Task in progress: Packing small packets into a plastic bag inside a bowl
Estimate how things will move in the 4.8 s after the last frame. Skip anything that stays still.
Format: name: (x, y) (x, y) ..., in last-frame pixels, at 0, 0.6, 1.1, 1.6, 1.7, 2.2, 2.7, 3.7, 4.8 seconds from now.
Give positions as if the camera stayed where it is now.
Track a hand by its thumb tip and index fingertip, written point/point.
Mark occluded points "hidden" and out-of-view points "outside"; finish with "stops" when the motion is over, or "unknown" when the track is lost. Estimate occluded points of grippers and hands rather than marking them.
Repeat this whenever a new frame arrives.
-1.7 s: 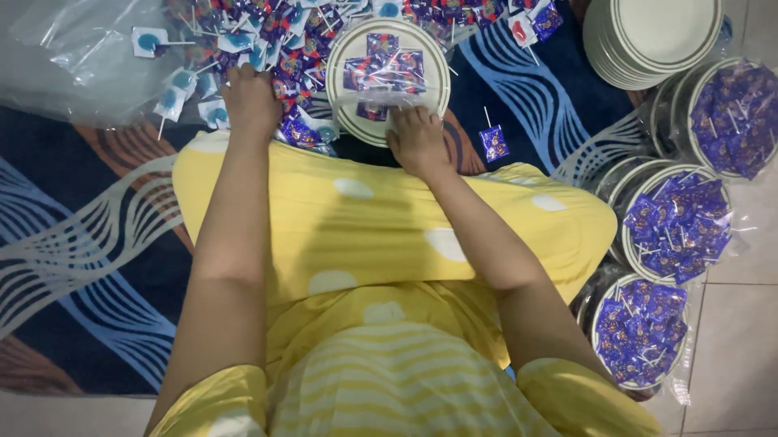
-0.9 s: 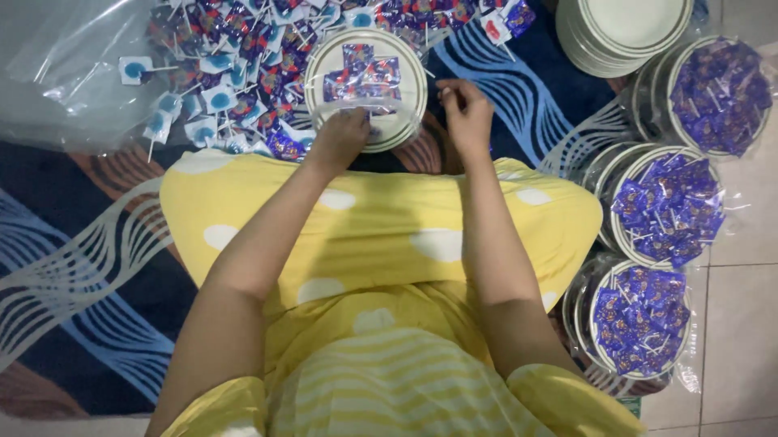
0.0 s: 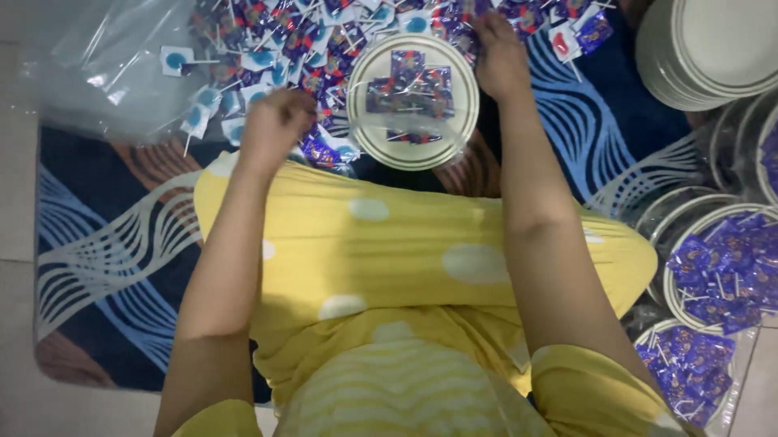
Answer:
purple and red lollipop packet: (481, 24) (506, 90) (385, 141) (400, 135) hidden hidden hidden hidden hidden
blue lollipop packet: hidden hidden hidden (263, 90) (268, 95) (394, 112) hidden hidden hidden
purple and red lollipop packet: hidden hidden hidden hidden hidden hidden (493, 55) (505, 96) (482, 110)
left hand: (299, 113)/(311, 106) (288, 120)/(273, 93) (276, 116)/(272, 98) (262, 94)/(258, 85) (272, 98)/(271, 86) (399, 137)/(398, 133) (394, 149)/(393, 142) (285, 87)/(281, 62) (263, 88)/(267, 68)
right hand: (484, 51)/(477, 16) (509, 106)/(508, 86) (391, 153)/(388, 148) (400, 152)/(391, 137) (435, 143)/(422, 128) (555, 115)/(543, 106) (510, 71)/(495, 42) (509, 98)/(519, 97) (409, 162)/(404, 148)

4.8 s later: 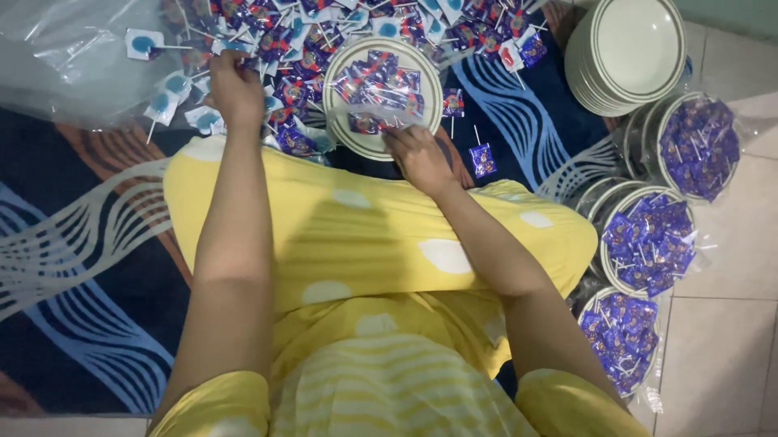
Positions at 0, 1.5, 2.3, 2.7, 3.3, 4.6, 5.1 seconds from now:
purple and red lollipop packet: (452, 103) (468, 106) (369, 126) (366, 127) hidden hidden hidden
blue lollipop packet: hidden hidden hidden hidden hidden (438, 54) (460, 103)
purple and red lollipop packet: hidden hidden hidden hidden hidden (459, 46) (490, 114)
left hand: (244, 78)/(250, 58) (359, 137)/(367, 127) (254, 96)/(266, 80) (275, 95)/(279, 93) (371, 128)/(375, 132) (247, 87)/(253, 83) (246, 91)/(251, 92)
right hand: (388, 150)/(383, 138) (469, 119)/(465, 100) (383, 145)/(383, 121) (450, 116)/(440, 111) (512, 111)/(503, 104) (438, 72)/(436, 48) (490, 116)/(495, 106)

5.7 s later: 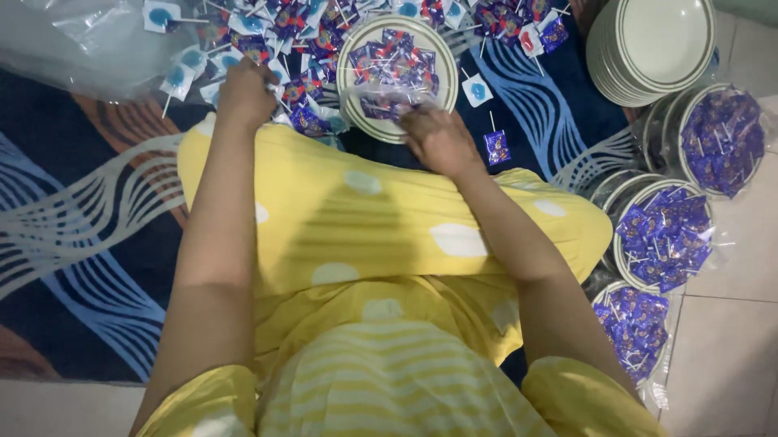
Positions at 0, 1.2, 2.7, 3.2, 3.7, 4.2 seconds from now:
blue lollipop packet: (475, 90) (426, 125) hidden hidden hidden hidden
bright purple lollipop packet: hidden (282, 75) (323, 130) hidden hidden hidden
left hand: (265, 92)/(276, 85) (279, 78)/(278, 65) (318, 129)/(317, 123) (334, 55)/(326, 34) (385, 121)/(387, 130) (387, 132)/(380, 99)
right hand: (402, 143)/(397, 121) (437, 132)/(431, 122) (486, 101)/(482, 90) (480, 97)/(473, 88) (477, 92)/(471, 83) (486, 92)/(475, 68)

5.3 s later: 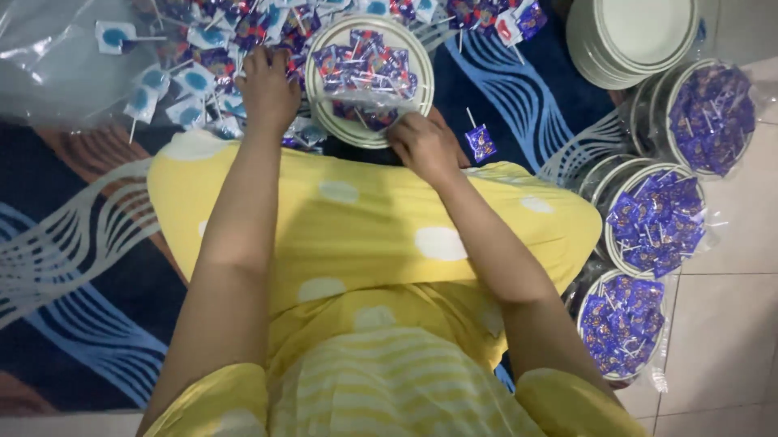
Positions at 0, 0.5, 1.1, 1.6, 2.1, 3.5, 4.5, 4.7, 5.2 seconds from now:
bunch of purple lollipop packets: hidden hidden hidden hidden hidden hidden outside (291, 21) (376, 108)
purple and red lollipop packet: hidden hidden hidden hidden hidden hidden (480, 30) (478, 52) (467, 101)
left hand: (292, 83)/(285, 55) (288, 79)/(284, 62) (359, 141)/(367, 132) (367, 141)/(357, 112) (339, 101)/(336, 106) (287, 58)/(285, 42) (272, 13)/outside (284, 53)/(283, 26) (374, 111)/(380, 105)
right hand: (395, 138)/(390, 131) (388, 144)/(392, 114) (455, 97)/(449, 92) (459, 92)/(455, 84) (453, 41)/outside (374, 134)/(363, 120) (464, 59)/(479, 28) (473, 77)/(477, 55) (455, 119)/(471, 95)

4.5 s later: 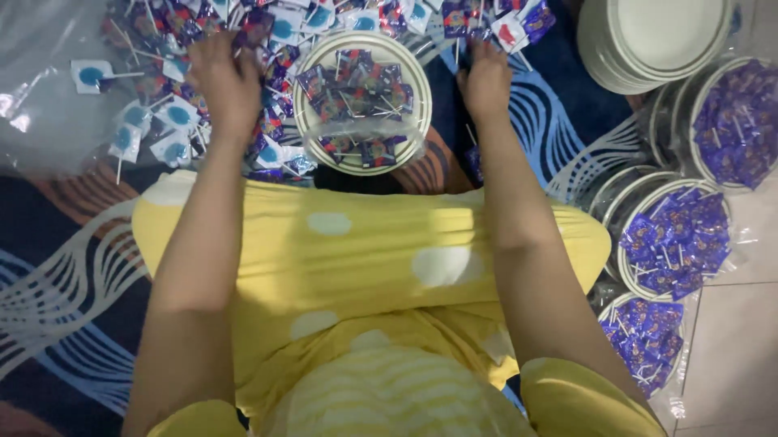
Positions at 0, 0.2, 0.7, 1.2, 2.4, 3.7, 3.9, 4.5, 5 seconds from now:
bunch of purple lollipop packets: (252, 32) (263, 61) (361, 144) (362, 149) hidden hidden hidden hidden hidden
purple and red lollipop packet: (477, 44) (475, 68) (464, 121) (465, 119) (456, 92) (429, 135) (381, 166) (380, 145) (377, 148)
purple and red lollipop packet: hidden hidden hidden hidden (220, 49) (338, 133) (338, 137) stops
left hand: (243, 52)/(239, 35) (258, 94)/(255, 67) (359, 148)/(365, 141) (359, 178)/(362, 152) (257, 73)/(231, 46) (331, 157)/(343, 142) (332, 157)/(343, 136) (331, 158)/(337, 148) (336, 161)/(333, 141)
right hand: (461, 75)/(475, 41) (470, 94)/(474, 71) (452, 140)/(469, 115) (466, 123)/(471, 108) (448, 91)/(445, 77) (445, 153)/(438, 137) (397, 179)/(393, 168) (384, 166)/(383, 153) (380, 175)/(386, 146)

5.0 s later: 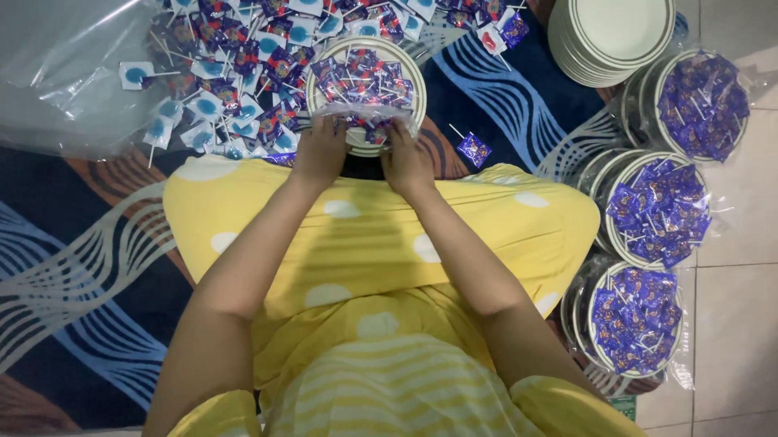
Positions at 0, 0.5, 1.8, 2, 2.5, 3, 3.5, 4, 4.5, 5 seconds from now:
purple and red lollipop packet: hidden hidden (270, 64) (274, 51) (294, 55) (309, 90) (353, 122) (357, 127) hidden hidden
purple and red lollipop packet: hidden hidden (463, 14) (456, 21) (467, 98) (399, 130) (382, 135) (376, 132) hidden hidden
left hand: (344, 140)/(342, 120) (347, 150)/(342, 125) (268, 67)/(269, 64) (278, 55)/(273, 40) (292, 58)/(297, 44) (300, 88)/(311, 75) (344, 140)/(348, 129) (349, 154)/(350, 143) (353, 131)/(356, 129) (359, 154)/(366, 136)
right hand: (383, 153)/(388, 129) (378, 152)/(384, 120) (451, 38)/(460, 9) (446, 37)/(457, 22) (463, 103)/(463, 96) (397, 140)/(399, 133) (390, 143)/(387, 134) (387, 151)/(377, 132) (391, 144)/(388, 130) (433, 112)/(429, 111)

